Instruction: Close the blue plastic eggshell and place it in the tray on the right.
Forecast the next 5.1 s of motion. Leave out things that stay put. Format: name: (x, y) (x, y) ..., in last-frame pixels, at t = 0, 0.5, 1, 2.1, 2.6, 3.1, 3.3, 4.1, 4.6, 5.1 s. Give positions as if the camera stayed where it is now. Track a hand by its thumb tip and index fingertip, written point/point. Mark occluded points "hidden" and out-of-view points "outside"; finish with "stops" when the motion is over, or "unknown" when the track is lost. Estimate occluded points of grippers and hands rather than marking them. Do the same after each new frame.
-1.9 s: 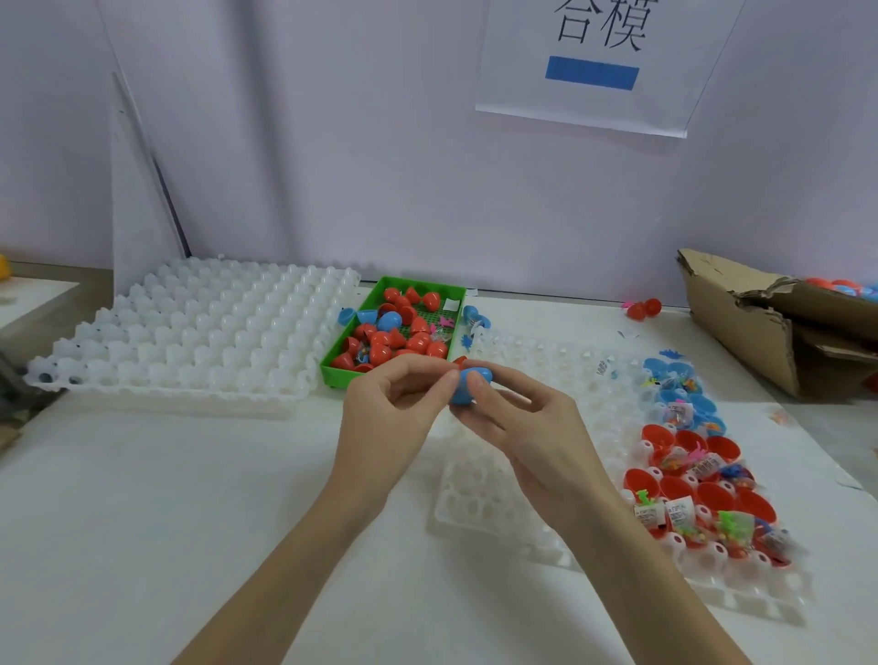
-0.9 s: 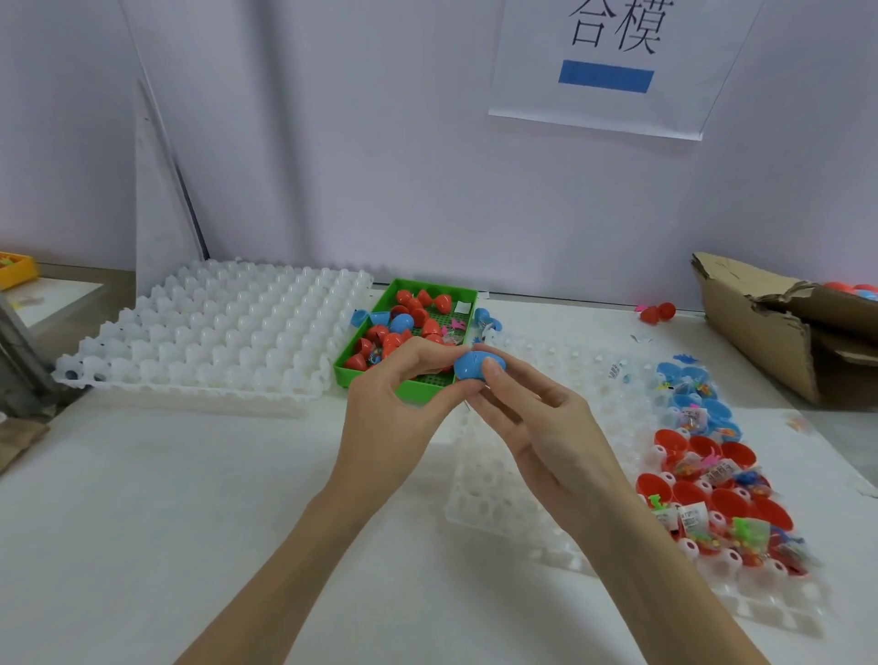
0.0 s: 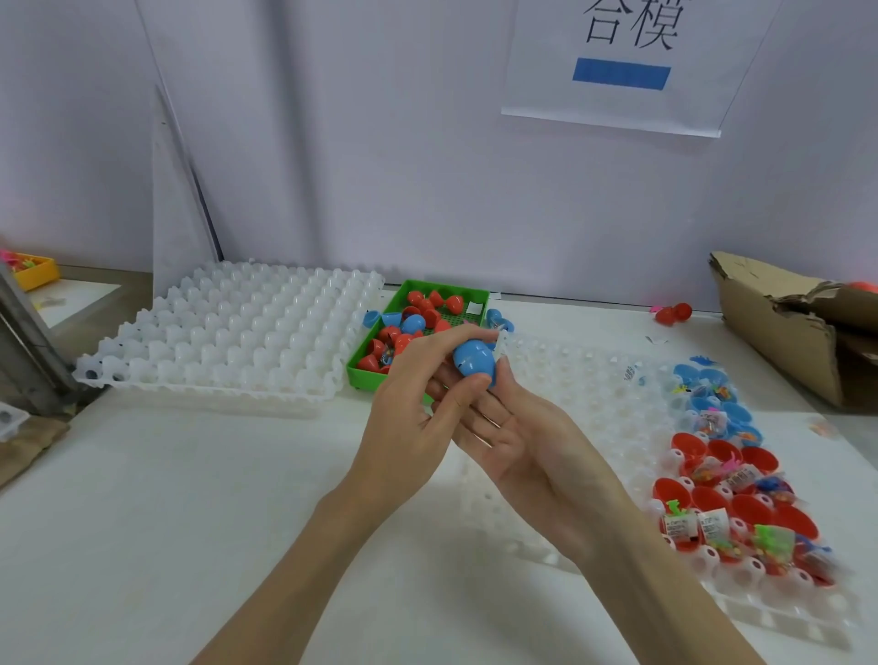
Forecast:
blue plastic eggshell: (475, 359) (475, 362) (478, 367) (478, 377) (475, 372) (476, 371) (479, 375) (484, 363) (477, 375) (484, 373)
left hand: (473, 374)/(484, 340) (475, 370)/(470, 313) (500, 391)/(491, 327) (492, 389)/(484, 334) (490, 387)/(488, 347) (490, 383)/(488, 347) (492, 384)/(492, 355) (485, 373)/(496, 329) (493, 378)/(492, 345) (499, 384)/(501, 349)
right hand: (494, 356)/(447, 356) (498, 364)/(445, 376) (488, 365)/(443, 362) (492, 379)/(453, 381) (491, 365)/(447, 372) (489, 368)/(446, 375) (495, 370)/(450, 375) (504, 359)/(466, 355) (488, 372)/(440, 366) (491, 372)/(446, 360)

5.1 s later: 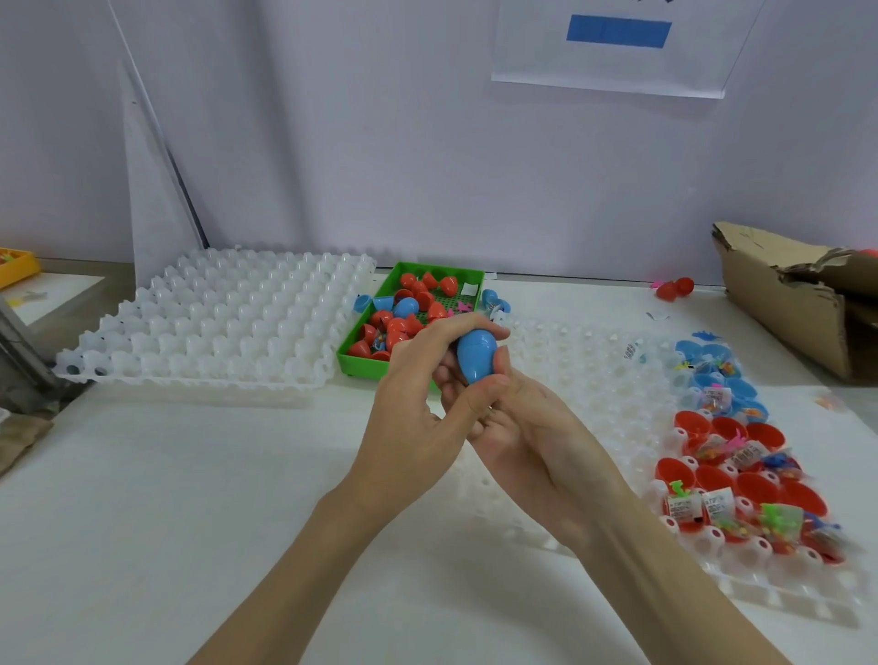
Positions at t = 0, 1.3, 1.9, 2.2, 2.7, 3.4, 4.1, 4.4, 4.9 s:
left hand: (492, 367)/(494, 330) (492, 369)/(482, 334) (466, 353)/(483, 330) (473, 346)/(480, 324) (471, 337)/(480, 316) (478, 348)/(482, 328) (488, 360)/(496, 328) (488, 362)/(493, 328) (487, 362)/(483, 328)
right hand: (484, 353)/(437, 343) (497, 342)/(450, 348) (501, 335)/(451, 361) (508, 329)/(449, 354) (517, 324)/(454, 348) (521, 332)/(458, 346) (513, 329)/(424, 351) (509, 336)/(438, 354) (504, 339)/(443, 351)

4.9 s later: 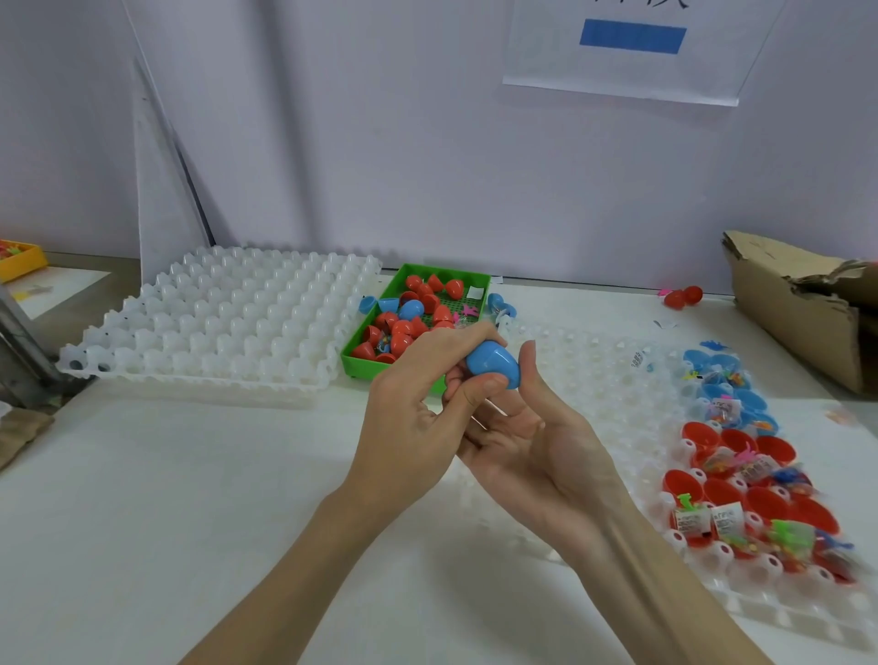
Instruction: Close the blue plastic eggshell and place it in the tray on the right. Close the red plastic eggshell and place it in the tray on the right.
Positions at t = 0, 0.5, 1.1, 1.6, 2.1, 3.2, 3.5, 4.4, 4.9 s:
blue plastic eggshell: (492, 365) (492, 357) (492, 369) (402, 337) (415, 339) (403, 341) stops
red plastic eggshell: (687, 502) (687, 502) (687, 502) (687, 502) (687, 502) (642, 432) (544, 416) (510, 376) (504, 372)
left hand: (494, 368)/(491, 334) (493, 378)/(498, 327) (493, 379)/(492, 347) (399, 359)/(386, 308) (429, 365)/(415, 326) (590, 464)/(573, 388) (548, 431)/(539, 408) (485, 370)/(508, 376) (494, 372)/(479, 346)
right hand: (512, 345)/(450, 356) (507, 348)/(456, 347) (516, 345)/(456, 354) (568, 335)/(538, 354) (700, 346)/(682, 350) (634, 402)/(644, 405) (551, 396)/(564, 404) (533, 357)/(523, 344) (527, 357)/(520, 340)

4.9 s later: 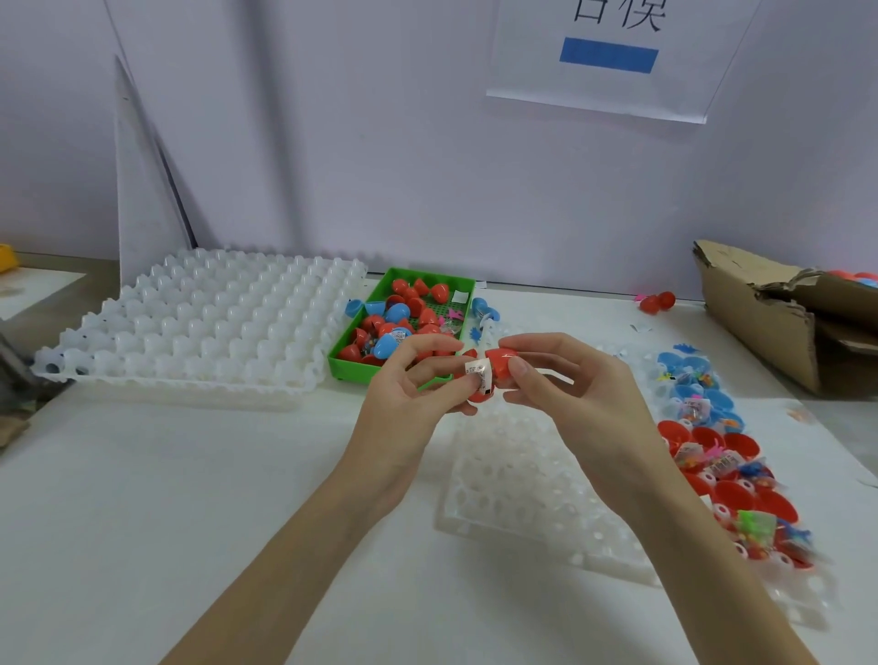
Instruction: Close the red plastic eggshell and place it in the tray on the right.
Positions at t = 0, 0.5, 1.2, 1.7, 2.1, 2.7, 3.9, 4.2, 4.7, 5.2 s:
left hand: (479, 374)/(465, 348) (480, 373)/(486, 362) (474, 381)/(481, 364) (467, 370)/(465, 349) (482, 379)/(481, 331) (481, 388)/(476, 340) (472, 393)/(473, 357) (480, 402)/(483, 361) (485, 408)/(481, 350) (474, 402)/(478, 358)
right hand: (511, 358)/(505, 343) (514, 360)/(506, 347) (496, 367)/(492, 350) (493, 375)/(486, 350) (500, 366)/(500, 348) (498, 371)/(492, 354) (466, 389)/(461, 372) (472, 388)/(461, 386) (462, 381)/(474, 367) (474, 390)/(472, 362)

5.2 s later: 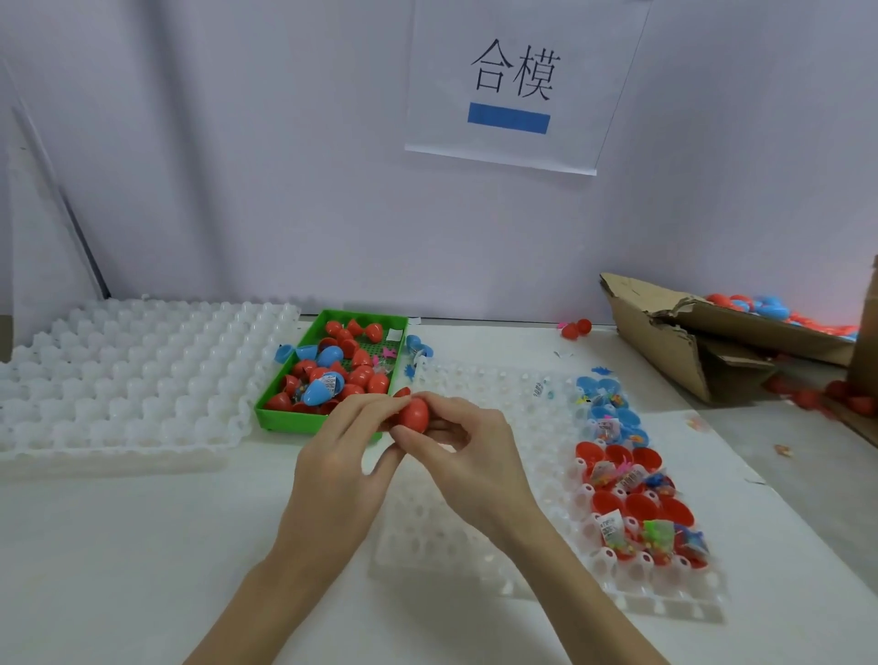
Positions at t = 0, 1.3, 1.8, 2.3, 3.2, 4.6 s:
red plastic eggshell: (594, 462) (594, 462) (584, 429) (423, 428) (416, 429) (398, 408)
left hand: (402, 443)/(402, 400) (416, 443)/(411, 443) (439, 452)/(433, 440) (426, 442)/(414, 424) (398, 436)/(412, 415) (391, 410)/(402, 385)
right hand: (399, 432)/(397, 404) (573, 432)/(565, 433) (578, 405)/(584, 406) (447, 412)/(448, 422) (442, 410)/(426, 404) (433, 406)/(418, 401)

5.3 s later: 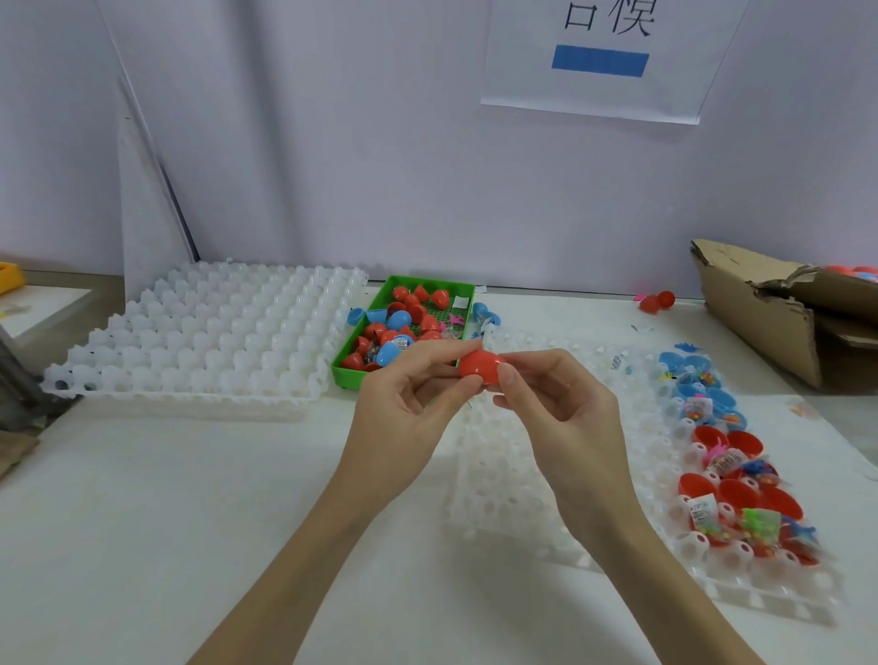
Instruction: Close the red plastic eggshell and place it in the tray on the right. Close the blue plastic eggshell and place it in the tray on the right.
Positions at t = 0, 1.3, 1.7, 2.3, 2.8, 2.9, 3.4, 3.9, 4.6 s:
red plastic eggshell: (480, 367) (482, 371) (482, 372) (666, 235) hidden hidden hidden hidden hidden
blue plastic eggshell: (669, 366) (669, 366) (669, 366) (669, 366) (669, 366) (682, 364) (683, 365) (604, 369) (480, 396)
left hand: (474, 381)/(477, 340) (491, 383)/(493, 344) (486, 373)/(491, 347) (389, 325)/(413, 305) (414, 340)/(456, 367) (415, 340)/(455, 370) (417, 341)/(460, 381) (516, 419)/(506, 391) (478, 395)/(472, 384)
right hand: (506, 369)/(503, 365) (509, 364)/(456, 366) (514, 349)/(461, 357) (658, 258)/(634, 238) (692, 350)/(677, 345) (685, 353)/(676, 347) (676, 350)/(672, 346) (603, 349)/(607, 355) (507, 378)/(505, 367)

